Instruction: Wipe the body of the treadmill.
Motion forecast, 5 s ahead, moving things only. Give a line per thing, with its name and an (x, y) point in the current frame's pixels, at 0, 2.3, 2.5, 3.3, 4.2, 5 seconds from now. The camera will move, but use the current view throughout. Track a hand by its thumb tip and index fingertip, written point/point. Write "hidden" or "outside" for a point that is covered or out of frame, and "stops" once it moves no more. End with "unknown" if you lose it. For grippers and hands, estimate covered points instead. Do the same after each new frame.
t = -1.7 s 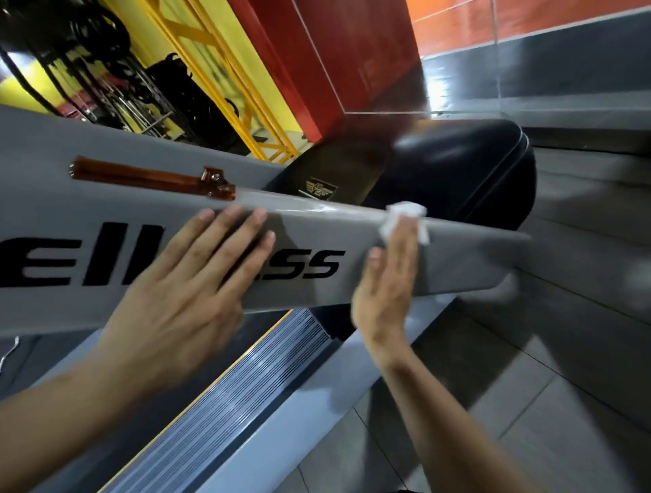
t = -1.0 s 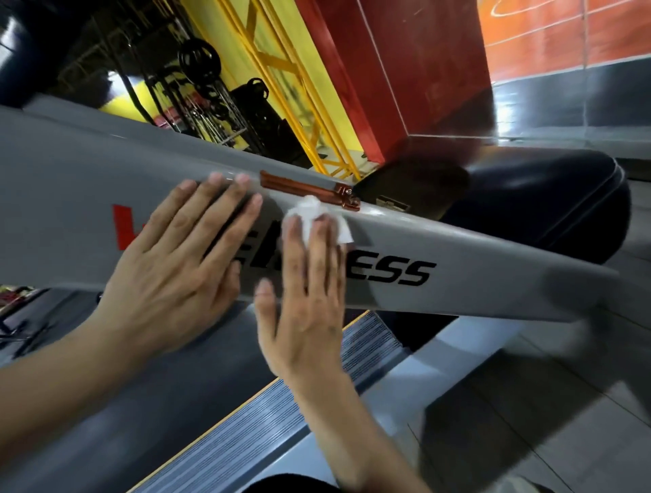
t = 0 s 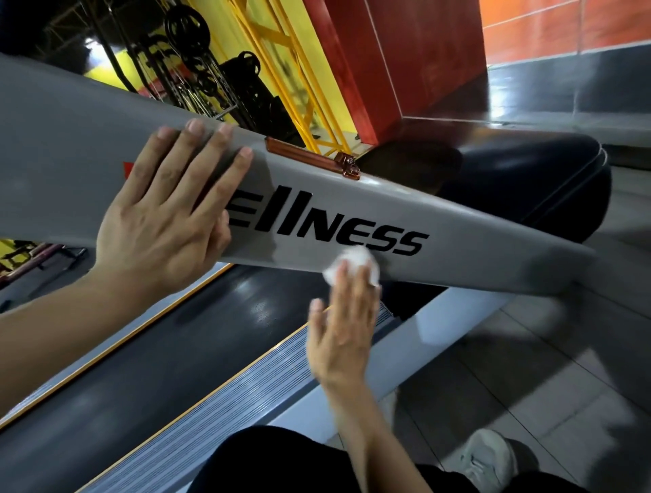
white cleaning wipe: (352, 265) hidden (368, 255) (342, 253) (172, 99) (253, 126)

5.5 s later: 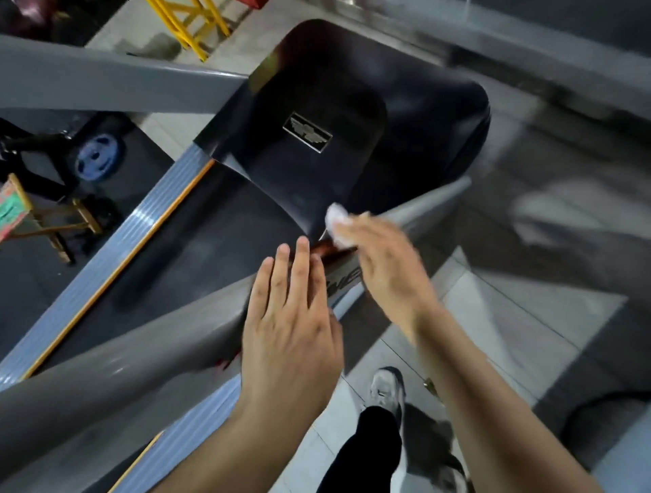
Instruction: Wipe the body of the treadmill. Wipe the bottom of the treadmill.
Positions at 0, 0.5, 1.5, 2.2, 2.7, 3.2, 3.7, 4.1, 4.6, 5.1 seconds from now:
white cleaning wipe: (338, 225) (389, 211) (516, 73) outside outside (361, 1) (317, 103) (277, 163) (312, 222) (230, 152)
left hand: (322, 307)/(305, 257) (352, 282)/(328, 244) (450, 98)/(425, 98) outside outside (425, 14)/(397, 53) (369, 106)/(357, 127) (333, 174)/(325, 195) stops
right hand: (359, 246)/(335, 225) (386, 221)/(378, 210) (543, 92)/(512, 75) outside outside outside/(351, 6) (321, 96)/(312, 109) (277, 154)/(272, 164) (321, 209)/(317, 225) (246, 157)/(234, 162)

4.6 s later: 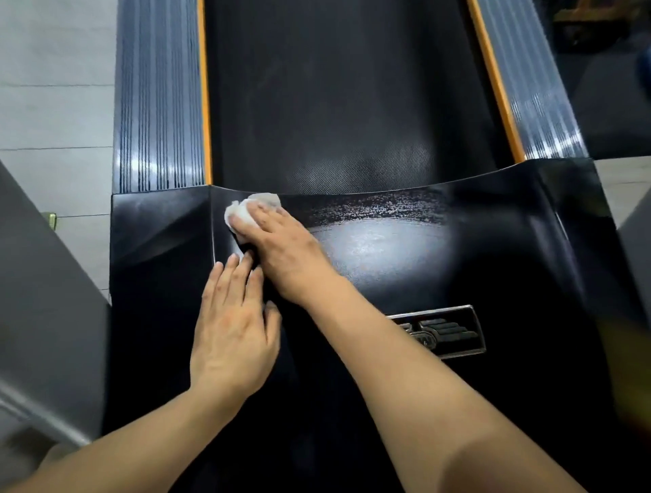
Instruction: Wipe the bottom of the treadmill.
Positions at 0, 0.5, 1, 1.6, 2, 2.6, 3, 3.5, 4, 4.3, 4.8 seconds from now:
white cleaning wipe: (250, 211) (506, 189) (483, 175) (237, 212) (281, 303) (297, 261) (316, 269) (370, 258) (489, 276) (491, 279) (262, 363)
left hand: (268, 301)/(255, 268) (273, 298)/(257, 264) (271, 297)/(257, 264) (222, 335)/(205, 289) (221, 334)/(205, 288) (221, 335)/(203, 292) (296, 350)/(292, 303) (317, 356)/(304, 305) (318, 354)/(305, 304) (319, 354)/(307, 303) (226, 440)/(210, 371)
right hand: (260, 242)/(243, 217) (472, 205)/(487, 188) (459, 193)/(472, 170) (231, 245)/(220, 202) (284, 357)/(272, 305) (298, 299)/(287, 264) (310, 317)/(298, 279) (367, 297)/(355, 267) (458, 305)/(463, 268) (467, 302)/(466, 270) (268, 421)/(250, 362)

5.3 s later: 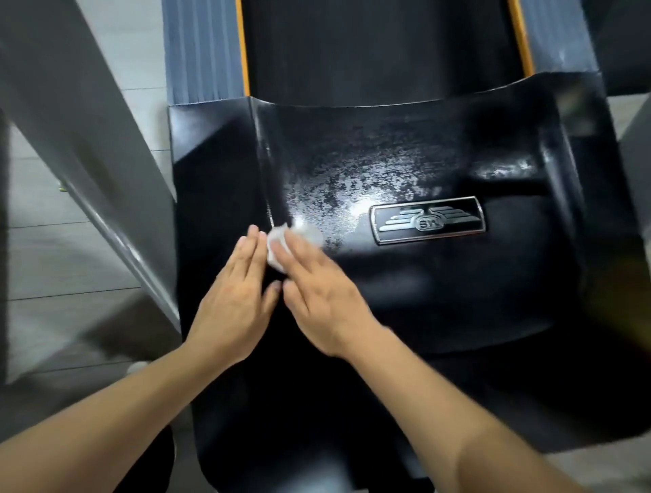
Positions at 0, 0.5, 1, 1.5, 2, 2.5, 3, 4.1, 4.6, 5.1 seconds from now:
white cleaning wipe: (291, 245) (336, 242) (351, 311) (406, 298) (425, 216) (477, 202) (481, 270) (531, 75) (524, 220) (328, 257)
left hand: (278, 280)/(261, 233) (272, 278)/(257, 236) (316, 314)/(321, 275) (324, 316)/(330, 271) (327, 310)/(326, 268) (346, 307)/(346, 262) (423, 299)/(425, 258) (437, 218)/(435, 183) (438, 220)/(432, 187) (284, 254)/(274, 214)
right hand: (288, 280)/(280, 242) (316, 281)/(328, 238) (318, 360)/(334, 311) (378, 339)/(389, 294) (395, 247)/(410, 211) (438, 228)/(460, 196) (459, 314)/(464, 268) (506, 97)/(520, 69) (488, 243)/(511, 214) (301, 296)/(312, 250)

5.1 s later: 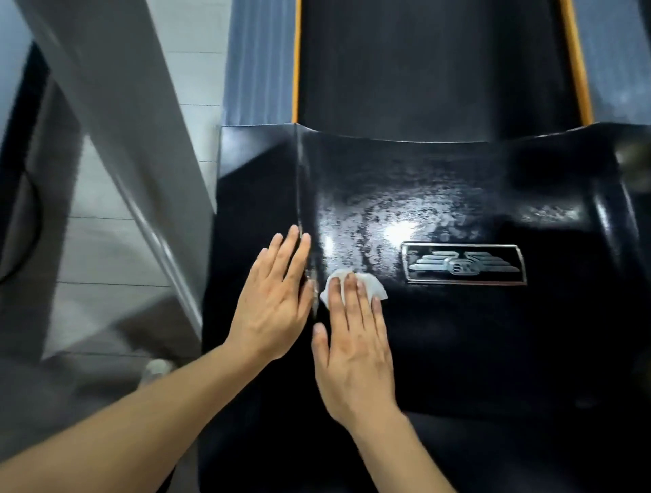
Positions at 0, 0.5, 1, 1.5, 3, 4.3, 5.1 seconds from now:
white cleaning wipe: (353, 289) (310, 138) (286, 123) (227, 179) (278, 272) (325, 390) (262, 413)
left hand: (309, 280)/(305, 238) (239, 309)/(238, 264) (236, 311)/(231, 263) (230, 327)/(230, 283) (159, 355)/(195, 314) (201, 366)/(233, 327) (210, 379)/(247, 340)
right hand: (321, 325)/(338, 280) (286, 163)/(306, 128) (263, 147)/(285, 117) (217, 220)/(221, 178) (246, 306)/(269, 268) (296, 410)/(318, 371) (232, 432)/(249, 408)

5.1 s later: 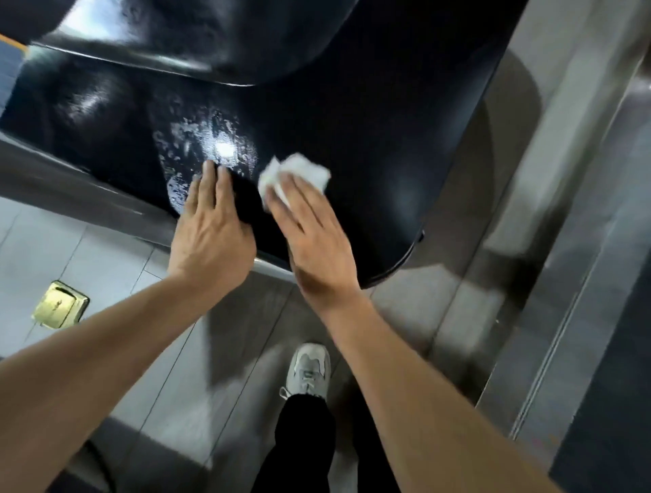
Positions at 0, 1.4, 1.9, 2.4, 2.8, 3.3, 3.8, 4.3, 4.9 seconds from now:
white cleaning wipe: (293, 178) (331, 57) (352, 61) (349, 8) outside outside outside outside outside
left hand: (239, 217)/(216, 163) (287, 123)/(279, 61) (288, 122)/(280, 52) (304, 80)/(286, 55) (347, 34)/outside (347, 31)/outside (356, 14)/outside outside outside
right hand: (304, 223)/(282, 186) (312, 105)/(318, 55) (327, 107)/(338, 57) (330, 60)/(333, 9) (374, 10)/outside outside outside outside outside

